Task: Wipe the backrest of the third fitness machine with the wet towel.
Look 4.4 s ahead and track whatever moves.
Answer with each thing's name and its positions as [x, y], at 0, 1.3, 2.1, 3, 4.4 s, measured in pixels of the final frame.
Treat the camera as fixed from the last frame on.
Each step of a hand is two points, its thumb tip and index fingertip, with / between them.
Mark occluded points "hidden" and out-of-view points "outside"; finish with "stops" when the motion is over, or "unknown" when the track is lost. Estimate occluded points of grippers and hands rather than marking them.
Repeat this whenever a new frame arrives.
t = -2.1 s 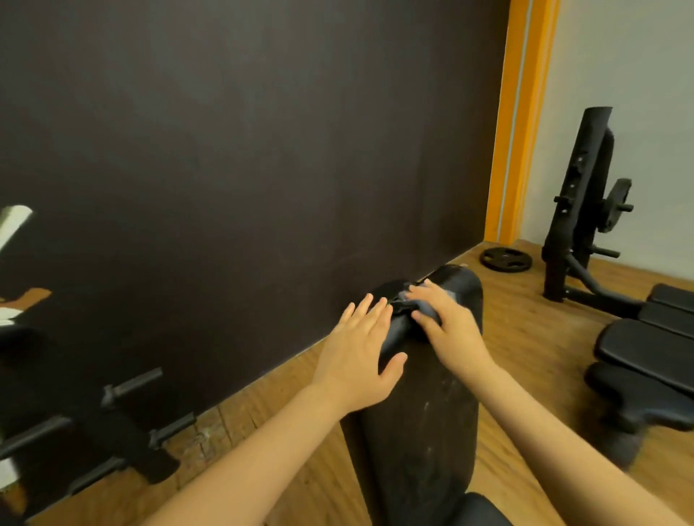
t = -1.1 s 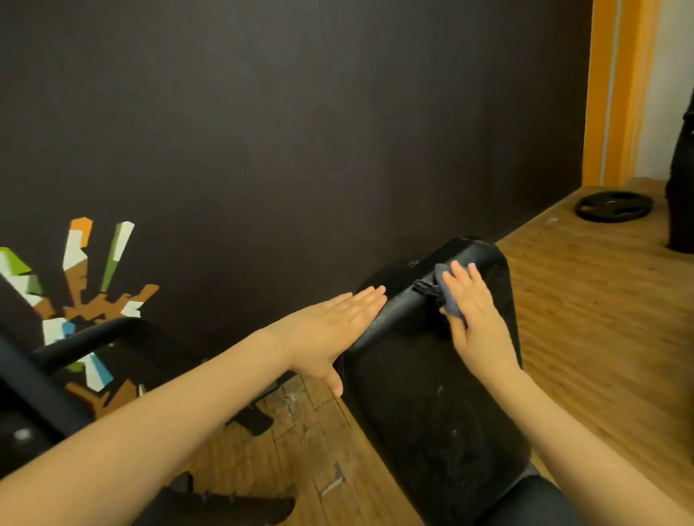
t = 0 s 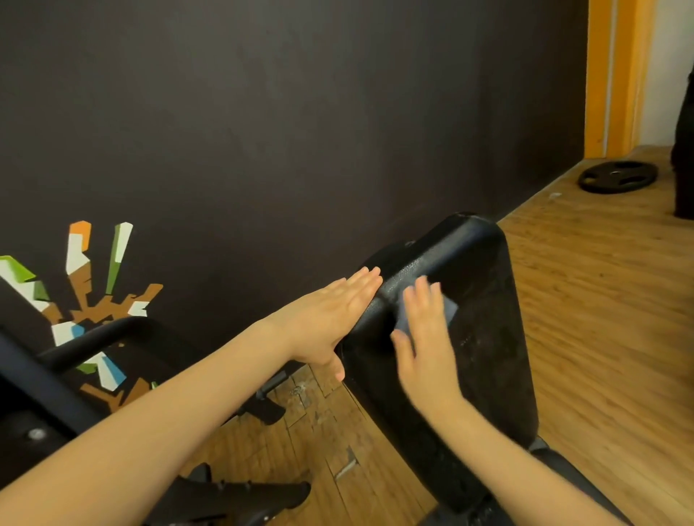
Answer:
small blue-gray towel: [426, 312] [408, 350] [484, 247] [464, 229] [397, 362]
left hand: [353, 373]/[382, 270] [351, 371]/[382, 269] [356, 372]/[380, 267] [356, 370]/[381, 269] [360, 379]/[348, 288]
right hand: [395, 325]/[411, 280] [419, 380]/[386, 343] [479, 266]/[482, 227] [457, 232]/[451, 208] [405, 405]/[365, 361]

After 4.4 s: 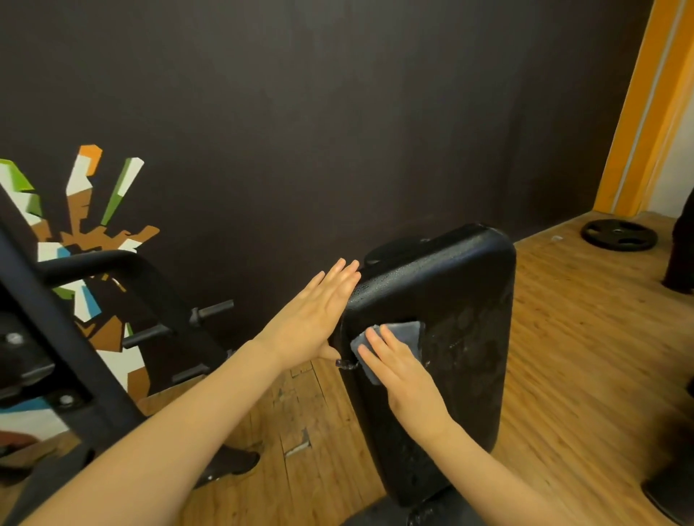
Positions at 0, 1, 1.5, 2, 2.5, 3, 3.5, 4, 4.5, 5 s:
small blue-gray towel: [387, 348] [377, 354] [491, 322] [514, 263] [506, 303] [466, 338] [399, 381] [389, 387] [387, 388] [392, 391]
left hand: [352, 354]/[361, 265] [325, 373]/[347, 295] [395, 374]/[347, 292] [389, 351]/[346, 299] [393, 355]/[349, 300] [376, 383]/[360, 301] [335, 388]/[354, 302] [336, 378]/[355, 306] [332, 385]/[352, 307] [355, 354]/[364, 295]
right hand: [385, 391]/[359, 340] [391, 392]/[356, 369] [508, 360]/[474, 319] [490, 279]/[511, 242] [485, 314]/[503, 281] [445, 344]/[471, 317] [392, 423]/[380, 374] [396, 425]/[367, 381] [388, 432]/[365, 386] [391, 434]/[368, 382]

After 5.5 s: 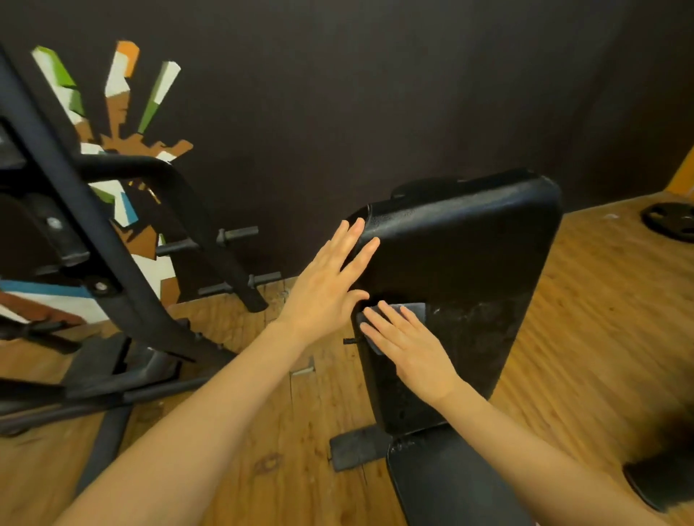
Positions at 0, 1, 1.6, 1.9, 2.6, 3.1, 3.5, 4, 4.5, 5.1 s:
small blue-gray towel: [393, 325] [466, 299] [426, 318] [412, 314] [516, 252] [402, 280] [402, 321] [397, 337] [492, 311] [485, 302]
left hand: [360, 295]/[369, 233] [398, 373]/[358, 315] [403, 355]/[364, 313] [397, 343]/[361, 316] [387, 335]/[357, 321] [388, 349]/[357, 327] [392, 367]/[354, 345] [385, 364]/[358, 334] [384, 346]/[364, 333] [382, 351]/[361, 329]
right hand: [407, 358]/[370, 322] [473, 319]/[438, 277] [427, 344]/[400, 313] [392, 327]/[381, 308] [501, 264]/[514, 235] [398, 285]/[373, 267] [406, 328]/[376, 318] [385, 347]/[368, 329] [493, 320]/[472, 298] [475, 310]/[472, 287]

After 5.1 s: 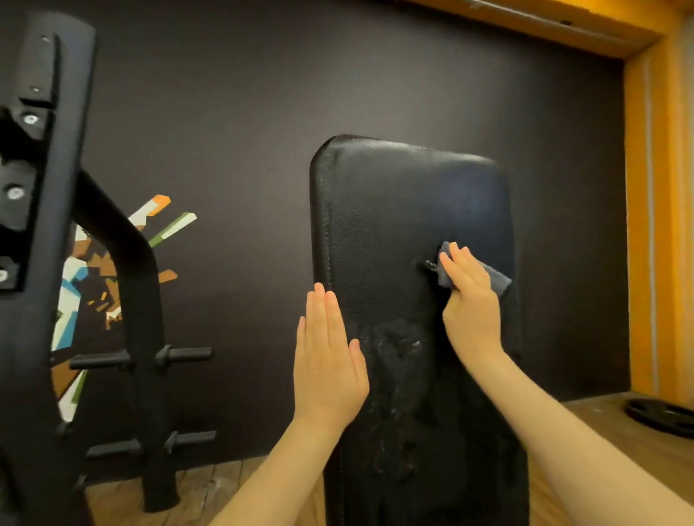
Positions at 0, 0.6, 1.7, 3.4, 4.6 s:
small blue-gray towel: [470, 272] [516, 291] [413, 245] [415, 310] [440, 390]
left hand: [352, 340]/[325, 295] [353, 342]/[328, 291] [377, 421]/[328, 321] [359, 434]/[335, 345] [396, 431]/[353, 340]
right hand: [462, 290]/[451, 252] [511, 311]/[500, 272] [407, 262]/[395, 214] [415, 345]/[389, 296] [415, 423]/[415, 366]

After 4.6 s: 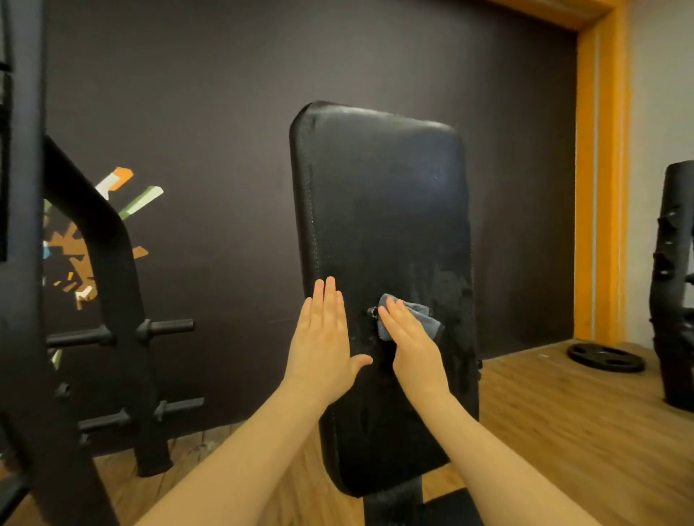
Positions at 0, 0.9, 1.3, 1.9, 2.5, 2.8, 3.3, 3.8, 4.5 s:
small blue-gray towel: [407, 320] [421, 318] [439, 275] [455, 273] [463, 259] [465, 332] [443, 329] [360, 282] [359, 358]
left hand: [372, 349]/[335, 280] [377, 345]/[331, 290] [376, 345]/[329, 288] [373, 343]/[326, 291] [374, 337]/[325, 293] [374, 333]/[324, 297] [367, 373]/[331, 333] [365, 402]/[320, 366] [369, 447]/[321, 406]
right hand: [388, 349]/[387, 302] [415, 339]/[398, 306] [430, 284]/[416, 264] [446, 282]/[433, 261] [454, 269]/[444, 244] [457, 349]/[447, 319] [436, 343]/[420, 320] [352, 304]/[334, 273] [355, 375]/[332, 350]

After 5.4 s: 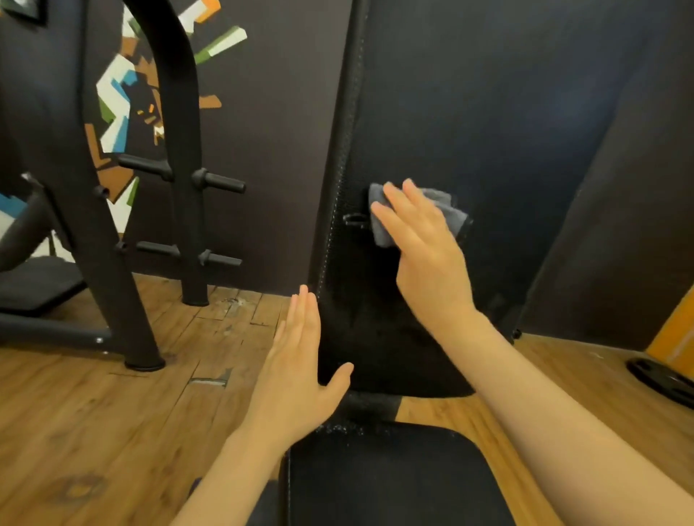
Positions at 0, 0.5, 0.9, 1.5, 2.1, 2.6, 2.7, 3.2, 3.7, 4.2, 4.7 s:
small blue-gray towel: [415, 217] [425, 247] [427, 346] [453, 337] [502, 299] [368, 258] [366, 265] [371, 314] [508, 304] [508, 321] [391, 336]
left hand: [351, 356]/[306, 288] [353, 355]/[305, 291] [352, 358]/[304, 293] [353, 360]/[312, 291] [342, 362]/[311, 294] [334, 365]/[317, 291] [333, 365]/[319, 290] [330, 363]/[316, 292] [347, 363]/[314, 291] [349, 363]/[322, 289] [335, 368]/[317, 295]
right hand: [407, 237]/[384, 200] [418, 260]/[395, 226] [426, 370]/[394, 334] [441, 354]/[429, 312] [486, 310]/[477, 277] [340, 271]/[341, 232] [332, 285]/[331, 245] [363, 328]/[337, 301] [499, 312]/[483, 282] [497, 334]/[491, 297] [373, 350]/[357, 314]

